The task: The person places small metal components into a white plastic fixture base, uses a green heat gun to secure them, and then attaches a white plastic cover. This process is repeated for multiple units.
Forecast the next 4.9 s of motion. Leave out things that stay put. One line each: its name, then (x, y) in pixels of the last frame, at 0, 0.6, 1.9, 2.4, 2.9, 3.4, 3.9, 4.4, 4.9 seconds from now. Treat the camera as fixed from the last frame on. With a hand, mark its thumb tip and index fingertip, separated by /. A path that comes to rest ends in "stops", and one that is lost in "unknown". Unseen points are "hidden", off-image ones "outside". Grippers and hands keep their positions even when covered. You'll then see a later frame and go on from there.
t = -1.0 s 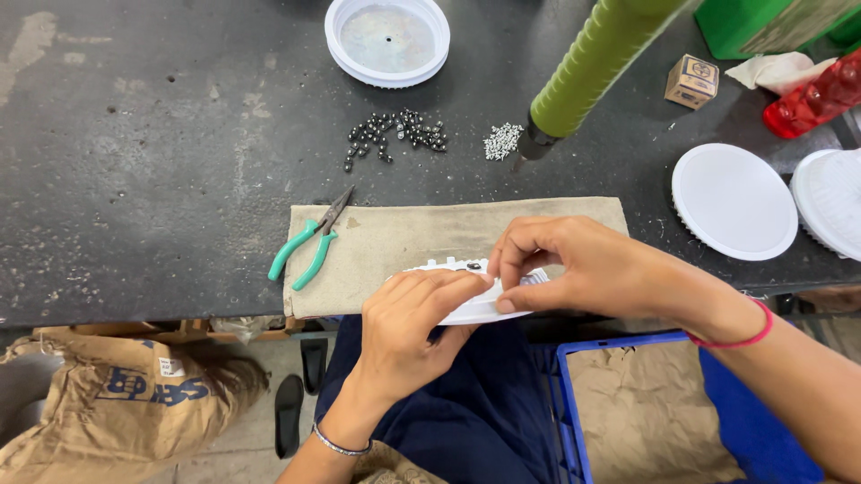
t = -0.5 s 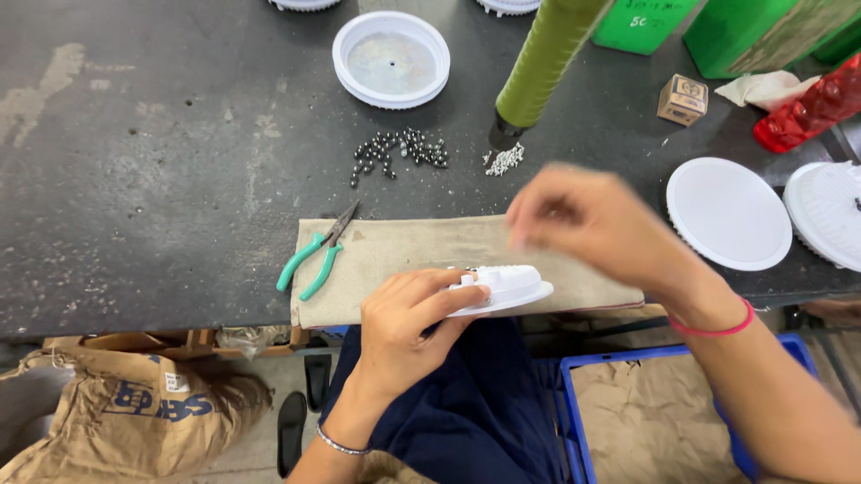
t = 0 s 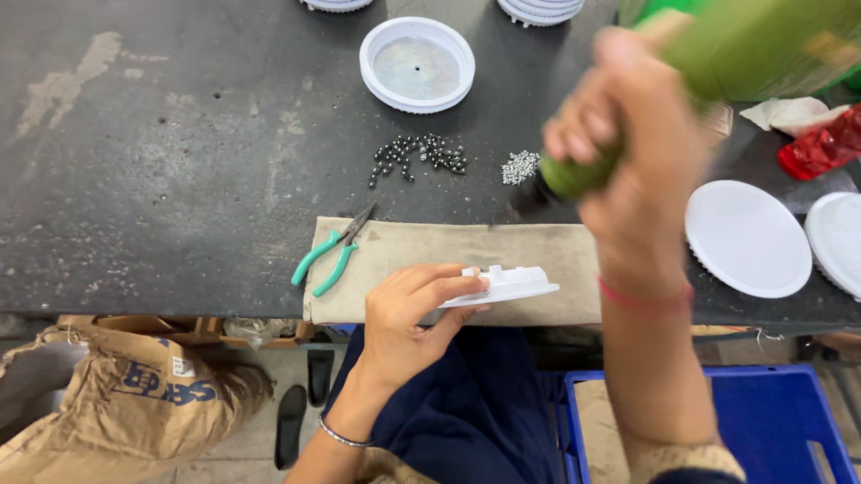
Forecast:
white round plastic fixture base: (492, 285) (489, 286) (474, 277) (456, 302) (444, 267) (457, 312) (451, 319) (480, 309) (492, 286)
green electric screwdriver: (693, 81) (708, 242) (714, 171) (617, 115) (663, 151) stops
left hand: (476, 306)/(479, 282) (478, 305)/(481, 283) (485, 290)/(467, 243) (427, 318)/(423, 288) (411, 274)/(372, 230) (449, 335)/(463, 315) (438, 343)/(458, 327) (446, 330)/(470, 309) (467, 305)/(473, 280)
right hand: (628, 54)/(619, 101) (719, 203)/(688, 237) (590, 173)/(608, 209) (637, 190)/(630, 144) (481, 297)/(501, 259) (501, 336)/(473, 297) (498, 346)/(468, 298) (623, 226)/(620, 221) (539, 174)/(541, 172)

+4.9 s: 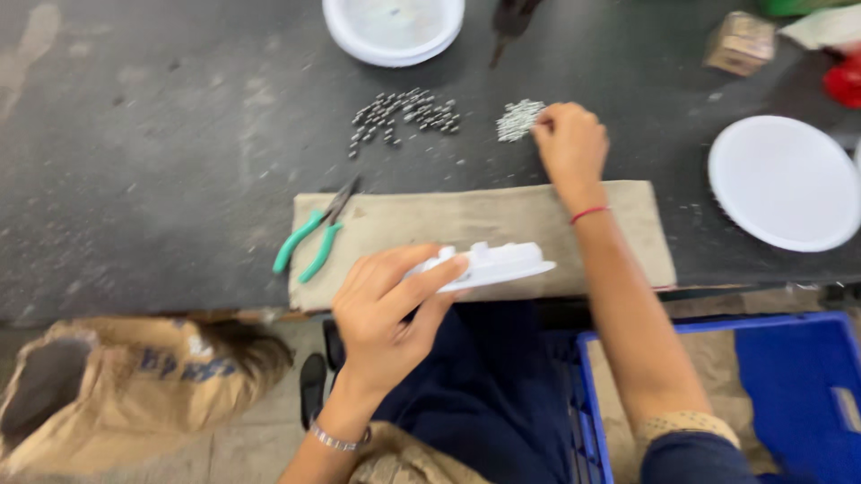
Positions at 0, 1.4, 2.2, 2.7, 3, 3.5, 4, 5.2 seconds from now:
white round plastic fixture base: (482, 266) (461, 299) (474, 292) (474, 288) (478, 284) (477, 284) (478, 282) (464, 280)
green electric screwdriver: (514, 16) (514, 16) (514, 16) outside (755, 223) (761, 217) (755, 211) (749, 203)
left hand: (456, 288)/(458, 263) (457, 321)/(446, 285) (460, 309)/(452, 277) (452, 306)/(455, 275) (452, 307)/(459, 282) (452, 305)/(460, 283) (454, 305)/(462, 283) (463, 289)/(425, 241)
right hand: (541, 126)/(543, 122) (498, 323)/(482, 312) (526, 80)/outside outside outside/(698, 264) (757, 273)/(647, 288) (721, 268)/(634, 284) (590, 223)/(594, 272)

